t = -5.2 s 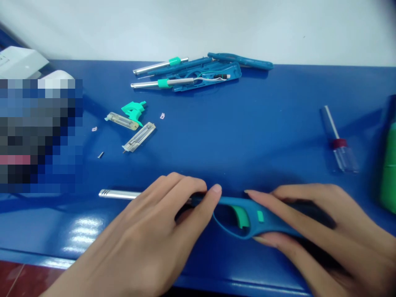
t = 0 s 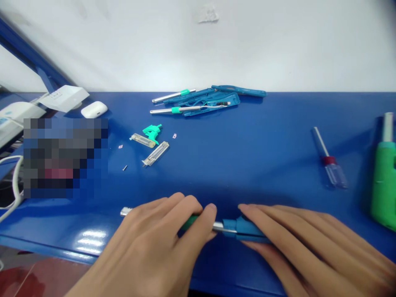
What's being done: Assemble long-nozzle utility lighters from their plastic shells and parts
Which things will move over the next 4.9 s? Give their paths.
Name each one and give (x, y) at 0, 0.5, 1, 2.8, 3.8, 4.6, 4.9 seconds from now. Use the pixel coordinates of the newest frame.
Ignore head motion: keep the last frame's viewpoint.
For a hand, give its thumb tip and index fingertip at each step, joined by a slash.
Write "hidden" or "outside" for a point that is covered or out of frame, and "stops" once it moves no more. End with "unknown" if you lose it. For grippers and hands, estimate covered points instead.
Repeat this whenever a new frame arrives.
blue long-nozzle utility lighter: (243, 229) (244, 232) (243, 230) (275, 261) (263, 246) (259, 242) (261, 242)
left hand: (179, 238)/(213, 214) (180, 251)/(209, 220) (179, 247)/(211, 222) (201, 247)/(243, 258) (204, 238)/(222, 267) (208, 233)/(230, 246) (214, 234)/(237, 242)
right hand: (259, 233)/(241, 216) (256, 238)/(241, 210) (252, 239)/(241, 220) unknown

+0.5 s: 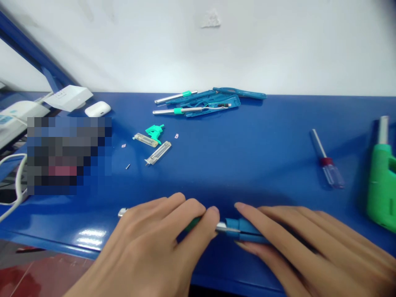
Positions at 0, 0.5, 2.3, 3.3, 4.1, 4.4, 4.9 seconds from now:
blue long-nozzle utility lighter: (244, 229) (243, 227) (274, 251) (262, 240) (258, 237) stops
left hand: (182, 246)/(211, 217) (181, 243)/(212, 219) (204, 238)/(244, 251) (206, 232)/(223, 261) (210, 227)/(231, 241) (215, 229)/(238, 237) (211, 236)/(237, 231)
right hand: (256, 234)/(241, 207) (252, 236)/(241, 217) unknown

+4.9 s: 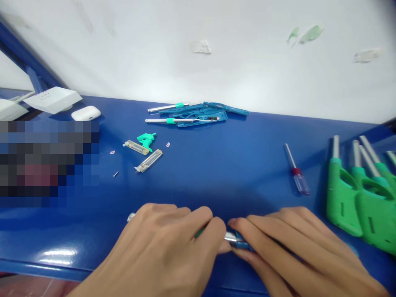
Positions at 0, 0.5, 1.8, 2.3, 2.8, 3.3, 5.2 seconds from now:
blue long-nozzle utility lighter: (241, 240) (244, 240) (244, 241) (250, 247) (250, 249) (250, 249) (247, 245)
left hand: (199, 241)/(222, 236) (220, 246)/(224, 234) (201, 246)/(226, 245) (220, 241)/(233, 246) (219, 251)/(229, 258) (202, 250)/(232, 253) (201, 237)/(231, 245)
right hand: (250, 238)/(240, 234) (252, 238)/(246, 236) (273, 240)/(248, 240) (271, 235)/(253, 244) (269, 237)/(249, 242) (269, 236)/(249, 242) unknown

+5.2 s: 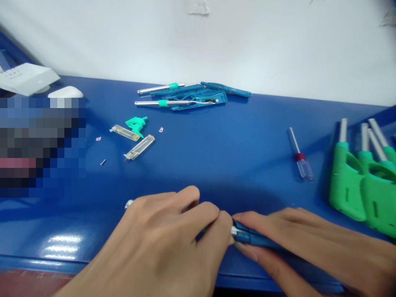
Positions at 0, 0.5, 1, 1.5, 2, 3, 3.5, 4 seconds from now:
blue long-nozzle utility lighter: (246, 235) (247, 236) (247, 232) (221, 193) (218, 198) (211, 198) (215, 201) (217, 208)
left hand: (195, 228)/(228, 235) (199, 227)/(222, 240) (215, 236)/(236, 207) (195, 196)/(205, 181) (194, 199)/(210, 194) (219, 222)/(209, 194) (198, 218)/(214, 182) (173, 215)/(180, 211)

